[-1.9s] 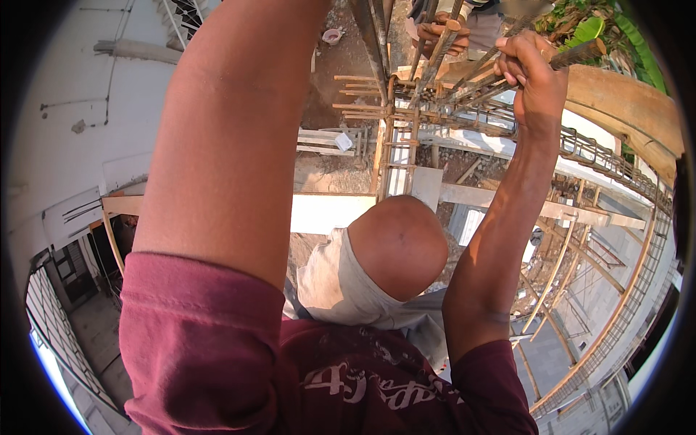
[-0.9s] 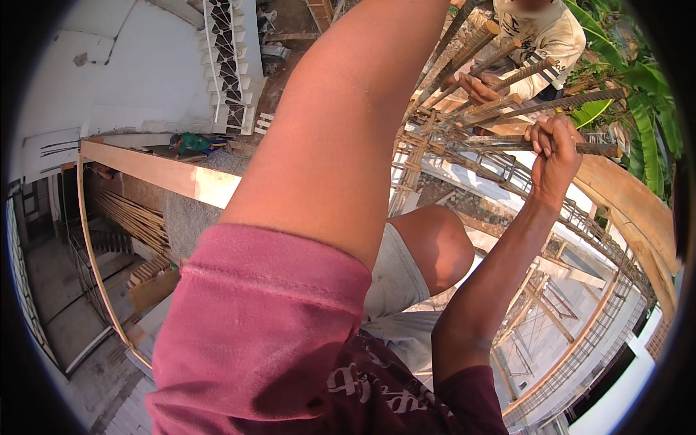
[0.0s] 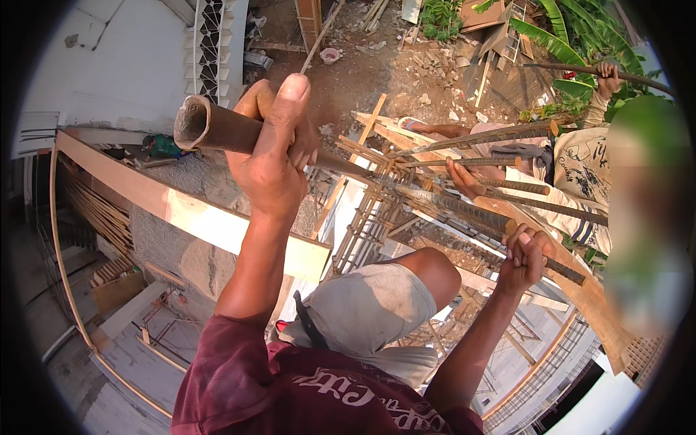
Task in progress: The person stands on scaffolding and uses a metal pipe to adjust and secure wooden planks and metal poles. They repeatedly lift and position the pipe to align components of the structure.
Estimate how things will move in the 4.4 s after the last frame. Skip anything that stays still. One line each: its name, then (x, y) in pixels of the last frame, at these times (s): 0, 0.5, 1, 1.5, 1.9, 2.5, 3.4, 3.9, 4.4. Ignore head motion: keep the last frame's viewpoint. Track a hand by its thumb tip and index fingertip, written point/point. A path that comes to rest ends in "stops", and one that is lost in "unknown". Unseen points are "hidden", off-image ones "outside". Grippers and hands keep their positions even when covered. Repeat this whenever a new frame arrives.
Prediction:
rusty metal pipe: (285, 145) (302, 99) (346, 62) (341, 55) (303, 51) (267, 142) (153, 235) (207, 291) hidden
left hand: (293, 77)/(278, 132) (261, 73)/(260, 105) (293, 24)/(295, 59) (286, 12)/(292, 43) (325, 21)/(303, 53) (265, 86)/(272, 137) (62, 184)/(99, 236) unknown
right hand: (528, 238)/(529, 259) (526, 237)/(525, 258) (524, 224)/(524, 243) (526, 223)/(526, 242) (532, 219)/(532, 243) (536, 212)/(533, 236) (538, 212)/(536, 236) (532, 210)/(528, 227) (530, 212)/(530, 225)

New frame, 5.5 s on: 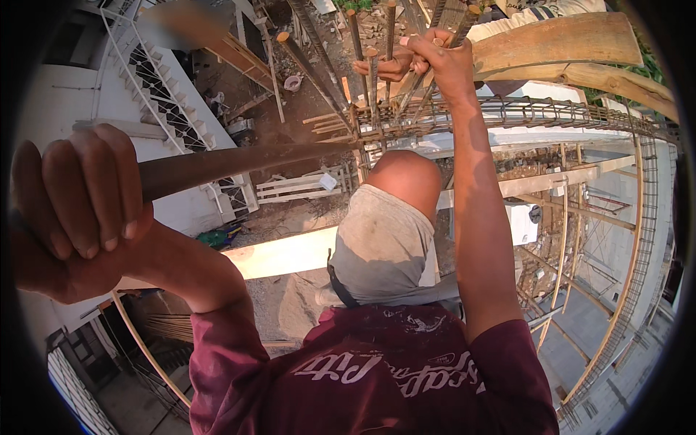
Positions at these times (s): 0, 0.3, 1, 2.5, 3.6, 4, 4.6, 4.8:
rusty metal pipe: (201, 166) (185, 164) (199, 135) (124, 209) (154, 206) (186, 251) (195, 272) (181, 254)
right hand: (407, 42)/(418, 52) (408, 41)/(416, 50) (411, 42)/(422, 55) (420, 56)/(436, 73) (435, 75)/(434, 81) (440, 72)/(439, 81) stops

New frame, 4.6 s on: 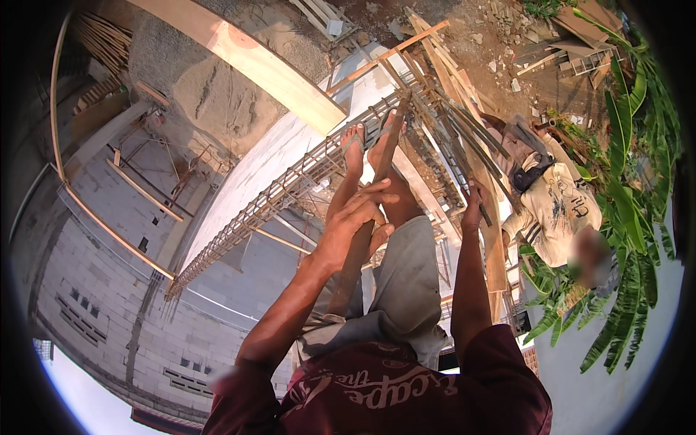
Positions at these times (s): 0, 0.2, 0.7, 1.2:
rusty metal pipe: (369, 212) (374, 206) (357, 197) (341, 191)
left hand: (393, 226)/(381, 225) (398, 221)/(386, 220) (376, 204)/(371, 212) (366, 192)/(357, 202)

